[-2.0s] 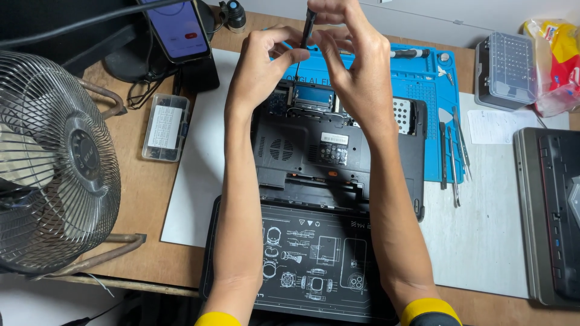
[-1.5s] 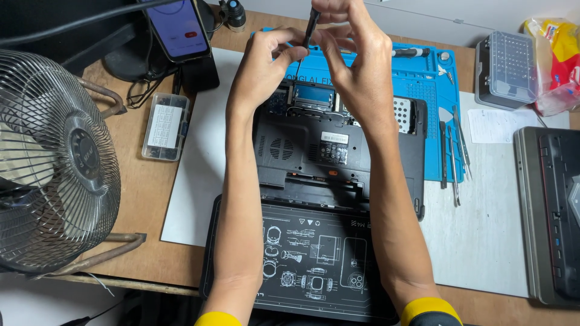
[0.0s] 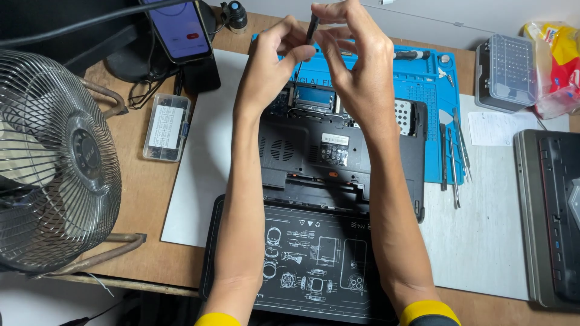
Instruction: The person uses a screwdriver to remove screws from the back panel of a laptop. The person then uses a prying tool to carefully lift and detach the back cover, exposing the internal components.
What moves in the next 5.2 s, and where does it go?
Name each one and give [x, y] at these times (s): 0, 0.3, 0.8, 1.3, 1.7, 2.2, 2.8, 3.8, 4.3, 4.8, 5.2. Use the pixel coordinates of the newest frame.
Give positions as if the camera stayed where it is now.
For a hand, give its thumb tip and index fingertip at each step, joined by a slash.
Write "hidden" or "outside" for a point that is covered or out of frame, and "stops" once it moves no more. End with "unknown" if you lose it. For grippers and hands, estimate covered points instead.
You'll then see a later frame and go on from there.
left hand: [316, 49]/[311, 47] [313, 48]/[324, 41] [309, 48]/[323, 42] [310, 48]/[321, 45] [321, 56]/[320, 37] [310, 49]/[320, 45] [317, 53]/[311, 52] [313, 51]/[305, 49] [318, 55]/[306, 53] [312, 59]/[310, 59] [315, 77]/[304, 64]

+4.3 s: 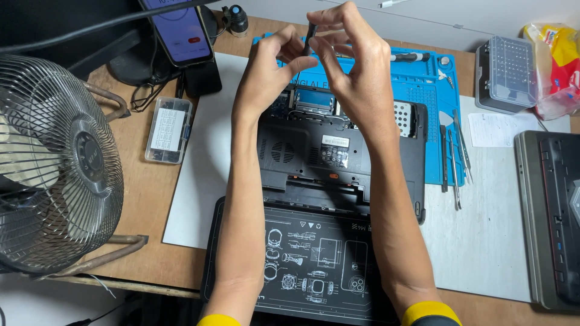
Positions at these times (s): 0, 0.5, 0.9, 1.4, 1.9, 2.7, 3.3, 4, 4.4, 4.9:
black precision screwdriver: [306, 49] [307, 54] [307, 55] [316, 47] [316, 55] [304, 90] [353, 177] [308, 109] [303, 103] [297, 91]
left hand: [318, 59]/[306, 56] [312, 63]/[310, 62] [315, 80]/[304, 68] [293, 89]/[293, 83] [307, 93]/[305, 84] [301, 115]/[301, 106] [330, 175]/[335, 171] [248, 120]/[255, 107] stops
right hand: [311, 39]/[311, 25] [313, 35]/[318, 27] [311, 40]/[320, 25] [331, 21]/outside [323, 31]/[341, 15] [304, 65]/[331, 42] [371, 174]/[404, 168] [329, 99]/[343, 92] [307, 83]/[330, 76] [300, 74]/[311, 65]

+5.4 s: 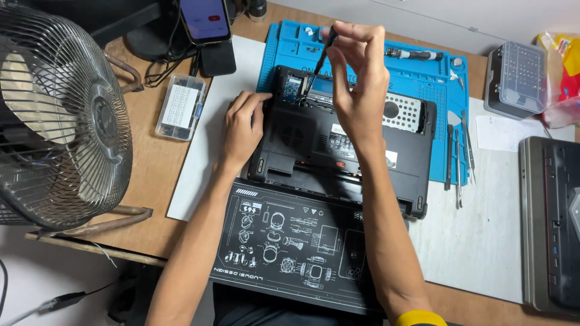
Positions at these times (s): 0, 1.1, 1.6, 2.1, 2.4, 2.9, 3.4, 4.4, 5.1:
black precision screwdriver: [320, 63] [329, 67] [322, 79] [350, 148] [352, 142] [359, 140] [359, 135] [354, 136] [329, 146]
right hand: [329, 50]/[338, 35] [332, 52]/[344, 36] [327, 74]/[348, 50] [352, 143]/[385, 112] [358, 136]/[394, 107] [366, 135]/[409, 112] [366, 133]/[407, 112] [362, 135]/[398, 116] [329, 147]/[353, 129]

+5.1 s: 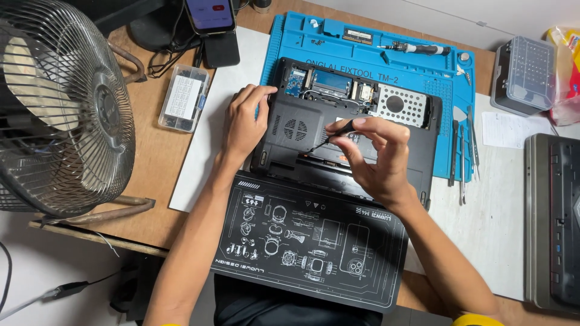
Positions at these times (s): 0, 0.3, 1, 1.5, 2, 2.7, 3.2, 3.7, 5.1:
black precision screwdriver: [332, 138] [331, 143] [336, 134] [315, 127] [323, 126] [322, 125] [334, 124] [337, 111] [331, 119]
left hand: [263, 95]/[278, 91] [263, 96]/[278, 92] [263, 96]/[278, 92] [261, 97]/[276, 93] [261, 99]/[275, 90] [263, 99]/[277, 91] [303, 136]/[309, 126] [311, 155]/[310, 142] [305, 133]/[306, 130]
right hand: [331, 140]/[356, 120] [330, 144]/[359, 130] [344, 131]/[361, 117] [313, 115]/[326, 96] [329, 127]/[342, 107] [324, 120]/[322, 103] [342, 118]/[348, 99] [346, 106]/[365, 79] [336, 110]/[347, 88]

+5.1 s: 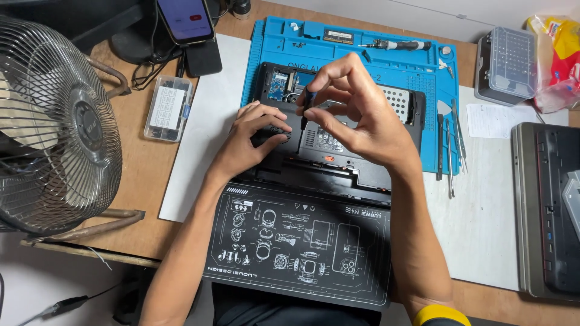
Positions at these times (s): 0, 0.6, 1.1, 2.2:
right hand: [309, 113]/[316, 90] [307, 120]/[319, 99] [306, 127]/[319, 107] [307, 118]/[310, 94]

